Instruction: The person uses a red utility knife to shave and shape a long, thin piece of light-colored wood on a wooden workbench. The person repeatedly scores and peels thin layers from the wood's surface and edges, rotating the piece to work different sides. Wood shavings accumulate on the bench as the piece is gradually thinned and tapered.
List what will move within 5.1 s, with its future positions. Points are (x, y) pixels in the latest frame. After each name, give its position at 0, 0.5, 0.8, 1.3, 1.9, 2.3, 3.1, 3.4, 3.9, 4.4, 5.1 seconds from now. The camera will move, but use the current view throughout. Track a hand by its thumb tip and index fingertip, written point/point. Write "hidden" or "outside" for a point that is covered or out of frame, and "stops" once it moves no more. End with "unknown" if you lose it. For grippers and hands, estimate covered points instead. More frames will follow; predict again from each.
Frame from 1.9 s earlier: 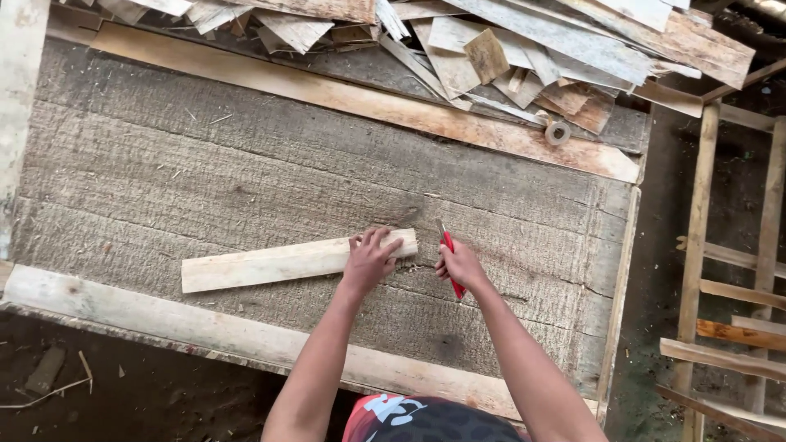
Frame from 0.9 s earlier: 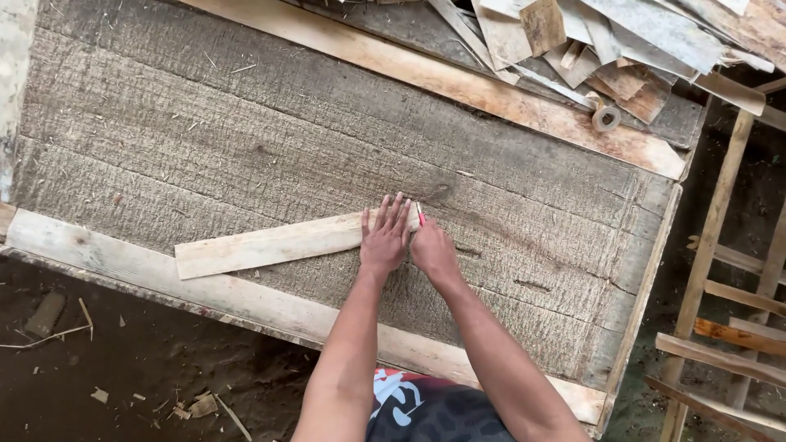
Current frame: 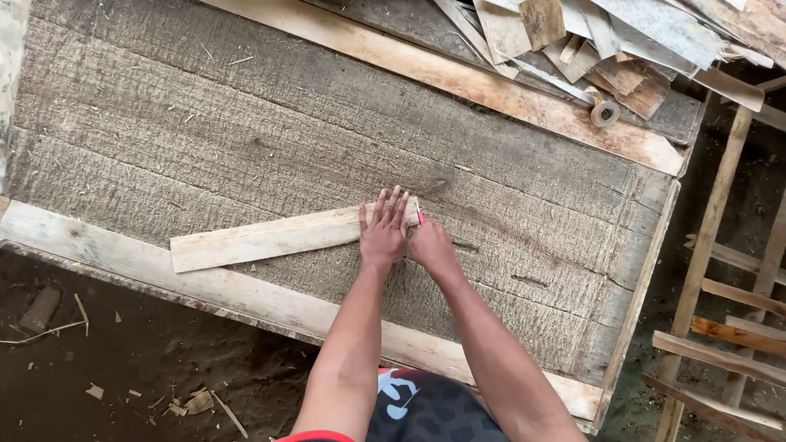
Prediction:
red utility knife: (422, 225) (428, 251) (431, 250) (429, 222) (420, 219) (422, 229) (421, 219) (420, 218) (425, 225) (427, 236) (461, 253)
left hand: (408, 219)/(408, 194) (409, 219)/(407, 195) (416, 223)/(408, 195) (412, 221)/(407, 194) (410, 222)/(408, 195) (411, 221)/(408, 195) (410, 223)/(408, 195) (411, 223)/(408, 195) (408, 225)/(409, 196) (408, 223)/(409, 196) (419, 246)/(415, 214)
right hand: (413, 234)/(418, 241) (422, 259)/(420, 263) (419, 258)/(422, 264) (420, 233)/(423, 239) (410, 230)/(417, 234) (416, 246)/(420, 247) (413, 229)/(418, 235) (405, 227)/(415, 235) (407, 228)/(417, 236) (419, 251)/(424, 254) (449, 254)/(467, 242)

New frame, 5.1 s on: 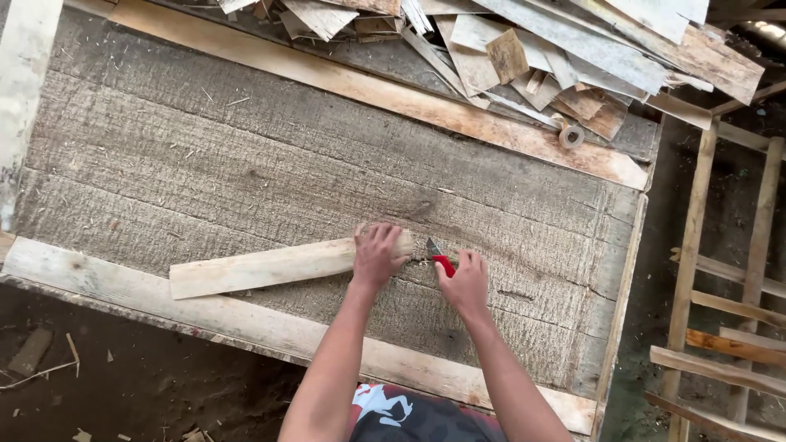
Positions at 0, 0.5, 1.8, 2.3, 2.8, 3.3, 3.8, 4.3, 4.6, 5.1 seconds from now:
long thin pale wood strip: (291, 263) (321, 279) (335, 300) (331, 281) (302, 242) (289, 224) (286, 220) (287, 222) (282, 218) (240, 223)
red utility knife: (443, 263) (452, 277) (452, 277) (452, 277) (452, 277) (452, 277) (452, 277) (452, 277) (452, 277) (429, 243)
left hand: (407, 262)/(401, 231) (432, 293)/(433, 259) (443, 311)/(445, 278) (433, 292)/(444, 256) (405, 273)/(419, 242) (386, 253)/(399, 224) (383, 249)/(396, 218) (382, 253)/(393, 222) (381, 243)/(395, 214) (355, 225)/(350, 193)
right hand: (435, 267)/(452, 256) (435, 264)/(433, 264) (458, 277)/(447, 286) (452, 270)/(446, 275) (425, 254)/(421, 259) (419, 241)/(413, 242) (399, 234)/(397, 239) (401, 235)/(397, 242) (410, 232)/(402, 236) (421, 257)/(427, 252)

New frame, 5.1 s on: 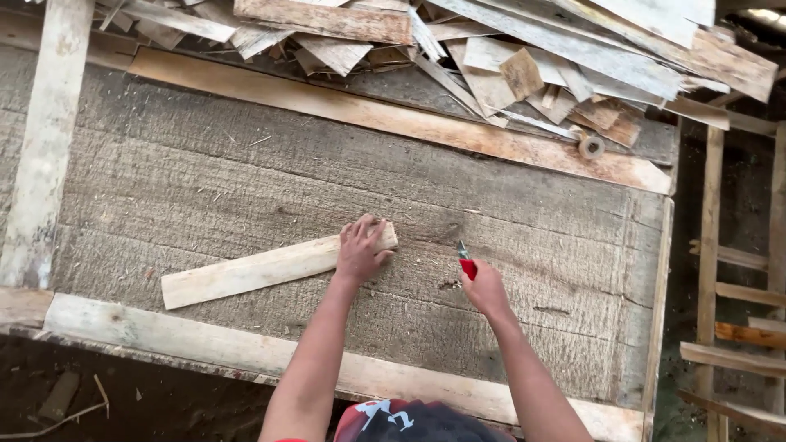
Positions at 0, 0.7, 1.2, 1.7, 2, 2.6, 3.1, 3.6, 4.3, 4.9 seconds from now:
long thin pale wood strip: (280, 264) (280, 262) (279, 261) (281, 263) (281, 262) (280, 263) (281, 265) (313, 279) (331, 288) (329, 287)
red utility knife: (469, 269) (400, 243) (391, 230) (398, 233) (399, 238) (399, 248) (429, 258) stops
left hand: (391, 256)/(384, 224) (379, 214)/(364, 193) (377, 214)/(362, 193) (378, 215)/(364, 192) (377, 215)/(364, 192) (376, 216)/(364, 191) (404, 258)/(384, 225) (421, 289)/(418, 251) (438, 306)/(441, 265) (436, 306)/(439, 266)
right hand: (458, 281)/(463, 275) (393, 252)/(400, 260) (389, 241)/(395, 243) (394, 242)/(401, 250) (393, 246)/(401, 253) (395, 261)/(400, 265) (421, 276)/(439, 256) (428, 268)/(425, 270) (448, 267)/(444, 268) (472, 251)/(463, 250)

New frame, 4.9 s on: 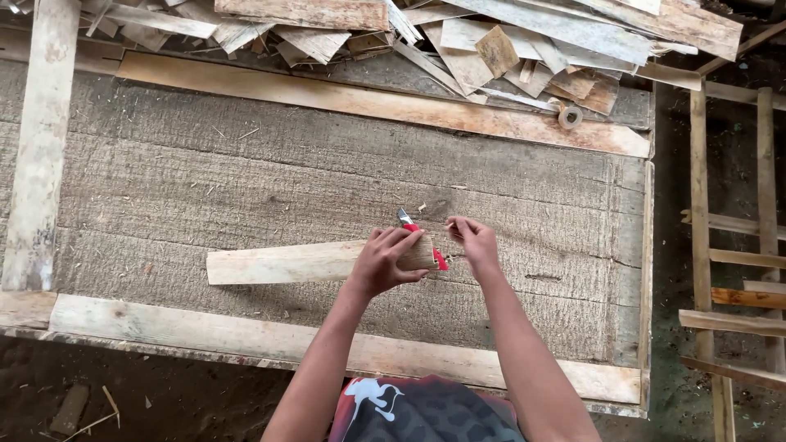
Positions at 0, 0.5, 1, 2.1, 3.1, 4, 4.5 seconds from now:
long thin pale wood strip: (321, 262) (298, 249) (272, 246) stops
red utility knife: (422, 239) (428, 239) (409, 222) (381, 223) (380, 221) (382, 221) (394, 243)
left hand: (425, 273)/(424, 234) (400, 216)/(399, 206) (367, 209)/(367, 187) (373, 207)/(366, 186) stops
right hand: (458, 221)/(450, 222) (418, 260)/(428, 256) (403, 235)/(406, 234) (384, 237)/(389, 242) (383, 237)/(388, 243) (381, 236)/(387, 243) (390, 244)/(392, 251)

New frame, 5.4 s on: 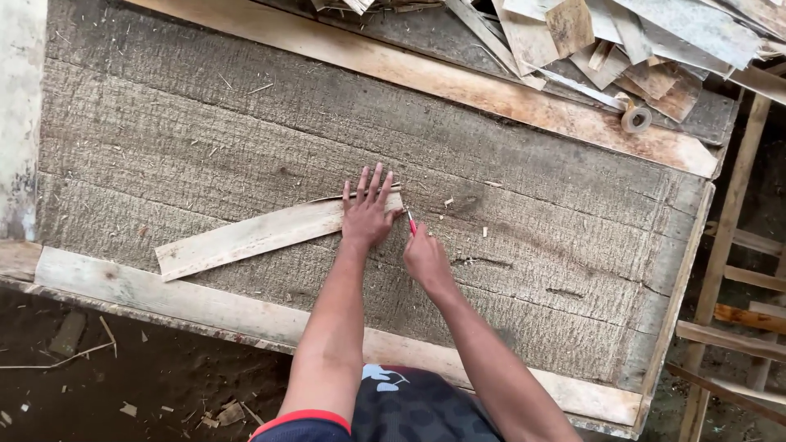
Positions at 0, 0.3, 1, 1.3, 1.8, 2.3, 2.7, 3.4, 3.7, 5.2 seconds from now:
long thin pale wood strip: (279, 228) (278, 228) (277, 229) (279, 229) (286, 244) (296, 244) (295, 241) (290, 235) (289, 236) (300, 254)
red utility knife: (415, 232) (413, 235) (416, 236) (437, 247) (437, 228) (442, 228) (449, 226) (434, 240) (426, 238) (448, 237)
left hand: (401, 208)/(391, 174) (401, 207)/(391, 173) (403, 208)/(391, 174) (406, 214)/(392, 175) (402, 220)/(403, 216) (411, 220)/(413, 220) (416, 218)/(411, 218) (407, 215)/(408, 212) (402, 209)/(408, 211) (413, 236)/(416, 236)
right hand: (410, 241)/(409, 245) (408, 244)/(409, 247) (411, 245)/(413, 246) (430, 247)/(428, 252) (420, 237)/(424, 233) (420, 227)/(426, 222) (428, 228)/(435, 224) (425, 242)/(424, 249) (418, 244)/(420, 247) (428, 240)/(434, 245)

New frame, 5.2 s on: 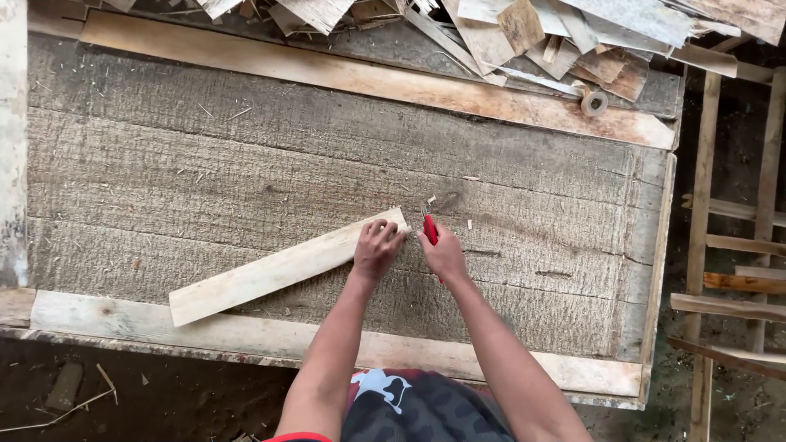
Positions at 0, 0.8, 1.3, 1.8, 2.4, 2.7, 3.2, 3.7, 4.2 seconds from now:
red utility knife: (431, 232) (430, 232) (428, 233) (425, 249) (421, 253) (421, 247) (417, 244) (417, 246) (420, 255)
left hand: (398, 235)/(401, 235) (402, 241)/(405, 239) (403, 243)/(407, 240) (406, 244)/(406, 244) (396, 209)/(391, 212) (395, 204)/(389, 192) (395, 201)/(384, 183) stops
right hand: (412, 237)/(419, 241) (411, 235)/(419, 235) (414, 226)/(414, 238) (424, 258)/(425, 260) (416, 262)/(417, 268) (417, 257)/(420, 261) (414, 257)/(416, 263) (418, 257)/(417, 262) (421, 269)/(419, 271)

